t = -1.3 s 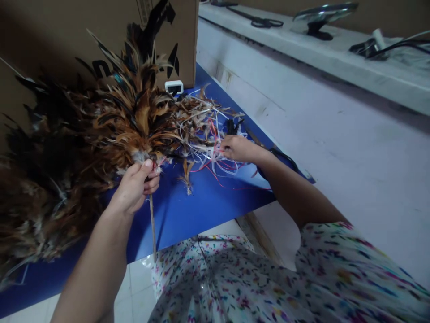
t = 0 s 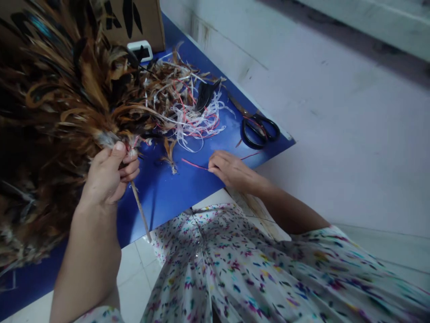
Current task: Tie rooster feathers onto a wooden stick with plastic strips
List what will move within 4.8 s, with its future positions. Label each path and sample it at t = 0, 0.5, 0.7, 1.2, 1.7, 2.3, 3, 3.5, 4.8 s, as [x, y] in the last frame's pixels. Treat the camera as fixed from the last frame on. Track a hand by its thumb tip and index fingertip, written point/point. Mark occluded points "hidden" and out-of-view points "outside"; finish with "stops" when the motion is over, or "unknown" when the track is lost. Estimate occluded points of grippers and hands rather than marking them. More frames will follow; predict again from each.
feather bundle on wooden stick: [91, 94] [99, 92] [99, 92] [100, 90] [101, 91] [99, 87] [103, 90] [101, 87] [99, 89]
red plastic strip: [214, 170] [198, 183] [199, 184] [214, 168] stops
red plastic strip: hidden hidden hidden hidden hidden hidden [221, 95] [258, 54] [229, 147]
left hand: [129, 142]/[123, 155] [136, 144]/[127, 159] [138, 144]/[126, 160] [139, 145]/[129, 158] [138, 144]/[131, 157] [138, 146]/[129, 160] [139, 147]/[129, 162] [138, 147]/[130, 160] [135, 143]/[128, 159]
right hand: [209, 168]/[211, 173] [188, 183]/[180, 183] [188, 181]/[182, 184] [214, 132]/[213, 131] [210, 149]/[209, 152] [211, 118]/[209, 116] [221, 83]/[225, 93] [268, 34]/[269, 48] [215, 120]/[220, 126]

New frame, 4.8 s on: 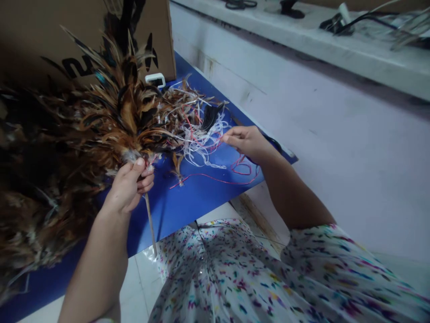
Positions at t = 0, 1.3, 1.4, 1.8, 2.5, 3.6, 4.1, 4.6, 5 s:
feather bundle on wooden stick: [128, 115] [100, 113] [96, 113] [82, 110] [68, 116] [83, 117] stops
red plastic strip: hidden hidden hidden hidden hidden hidden [181, 141] [195, 98] [213, 75]
tangle of white and red plastic strips: [203, 142] [191, 139] [195, 133] [195, 133] [195, 133] [196, 149] [200, 144] stops
left hand: [151, 157]/[143, 171] [130, 149]/[125, 166] [126, 149]/[123, 165] [117, 147]/[116, 164] [108, 147]/[108, 161] [115, 146]/[112, 163] stops
right hand: [220, 139]/[225, 143] [204, 133]/[203, 134] [198, 129]/[191, 128] [157, 156]/[159, 154] [135, 125]/[139, 130] [188, 142]/[182, 147] [181, 144]/[182, 145] [188, 105]/[195, 104] [204, 85]/[212, 80]

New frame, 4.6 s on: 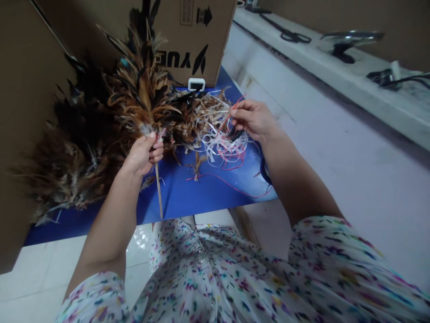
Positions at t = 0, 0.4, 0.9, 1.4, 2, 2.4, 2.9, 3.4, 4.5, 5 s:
feather bundle on wooden stick: [144, 97] [144, 97] [136, 94] [92, 91] [101, 115] [97, 118] [101, 124] [114, 128] [144, 115] [151, 110]
red plastic strip: [230, 186] [230, 186] [230, 186] [230, 186] [208, 180] [204, 181] [211, 179] [232, 139] hidden hidden
red plastic strip: [235, 108] [259, 92] hidden hidden hidden hidden hidden hidden hidden hidden
left hand: [160, 130]/[153, 142] [160, 129]/[153, 141] [149, 121]/[147, 134] [114, 130]/[113, 147] [124, 155]/[123, 167] [120, 161]/[121, 173] [126, 169]/[122, 182] [133, 169]/[131, 178] [157, 154]/[152, 163] [165, 152]/[159, 162]
right hand: [227, 112]/[233, 112] [249, 98]/[256, 96] [226, 145]/[222, 140] [151, 207]/[142, 195] [198, 174]/[193, 175] [196, 176]/[195, 175] [214, 179]/[213, 179] [236, 140]/[234, 141] [224, 138]/[218, 141] [225, 143]/[218, 145]

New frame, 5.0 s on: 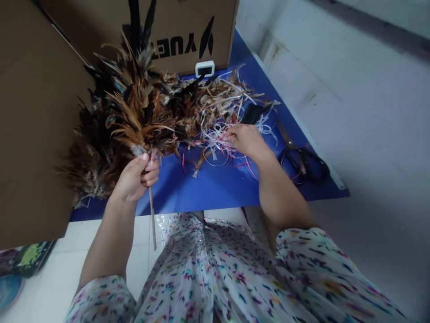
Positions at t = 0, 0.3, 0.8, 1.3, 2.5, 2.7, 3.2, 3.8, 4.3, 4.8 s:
feather bundle on wooden stick: [136, 115] [125, 123] [116, 135] [116, 137] [115, 140] [114, 140] [113, 138] [95, 145] [103, 147] [111, 144]
red plastic strip: hidden [222, 140] [226, 128] [150, 178] [146, 178] [143, 179] [142, 177] [131, 182] [139, 181] [145, 183]
tangle of white and red plastic strips: [225, 141] [225, 142] [226, 151] stops
left hand: [154, 154]/[152, 163] [147, 161]/[144, 171] [138, 171]/[135, 183] [139, 171]/[137, 186] [140, 173]/[139, 185] [139, 174]/[140, 184] [134, 175]/[136, 187] [125, 175]/[128, 190] [127, 176]/[128, 188] [133, 175]/[138, 186]
right hand: [230, 136]/[224, 138] [222, 140]/[220, 142] [224, 128]/[224, 128] [150, 183]/[162, 180] [141, 178]/[148, 171] [140, 176]/[146, 170] [136, 176]/[141, 167] [131, 180]/[132, 176] [146, 179]/[143, 181] [152, 179]/[150, 180]

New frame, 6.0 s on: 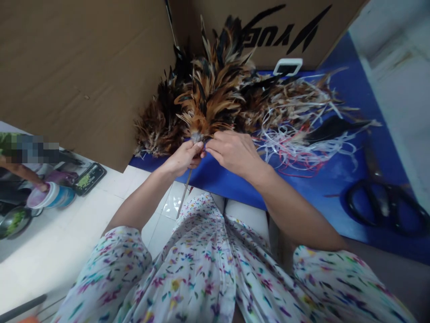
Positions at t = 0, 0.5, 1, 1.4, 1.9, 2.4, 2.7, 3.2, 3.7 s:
feather bundle on wooden stick: [208, 103] [212, 102] [217, 106] [221, 112] [223, 116] [233, 130] [238, 133] [252, 171] [258, 71]
red plastic strip: [205, 146] [206, 147] [209, 148] [213, 150] [223, 161] [217, 169] [226, 162] [232, 116] [214, 136]
left hand: [210, 140]/[202, 152] [211, 142]/[202, 153] [213, 146]/[204, 153] [208, 153]/[200, 156] [195, 151]/[194, 152] [193, 151]/[193, 154] [192, 151]/[193, 154] [208, 149]/[203, 153] [193, 131]/[195, 132]
right hand: [209, 147]/[209, 150] [210, 147]/[212, 149] [213, 146]/[212, 150] [222, 151]/[223, 151] [246, 171]/[243, 177] [239, 180]/[236, 188] [245, 173]/[249, 175] [244, 77]/[245, 83] [217, 151]/[221, 156]

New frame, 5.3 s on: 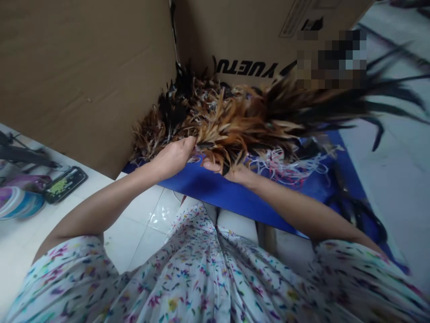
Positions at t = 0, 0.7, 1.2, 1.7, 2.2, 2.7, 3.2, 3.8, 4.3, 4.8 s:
feather bundle on wooden stick: [242, 121] [233, 135] [232, 177] [220, 129] [214, 118] [213, 115] [215, 119] [227, 114] [231, 115] [227, 116]
red plastic strip: [200, 156] [207, 152] [199, 157] [198, 156] [197, 156] [204, 154] [207, 153] [211, 151] [215, 149] [211, 151]
left hand: [191, 151]/[191, 151] [196, 152]/[196, 152] [192, 167]/[191, 168] [187, 157]/[184, 161] [201, 150]/[189, 157] [205, 146]/[200, 155] [206, 150]/[203, 155] [217, 156]/[216, 140] [216, 141]/[211, 152] [214, 146]/[206, 152]
right hand: [202, 162]/[198, 161] [211, 156]/[209, 164] [203, 159]/[204, 159] unknown

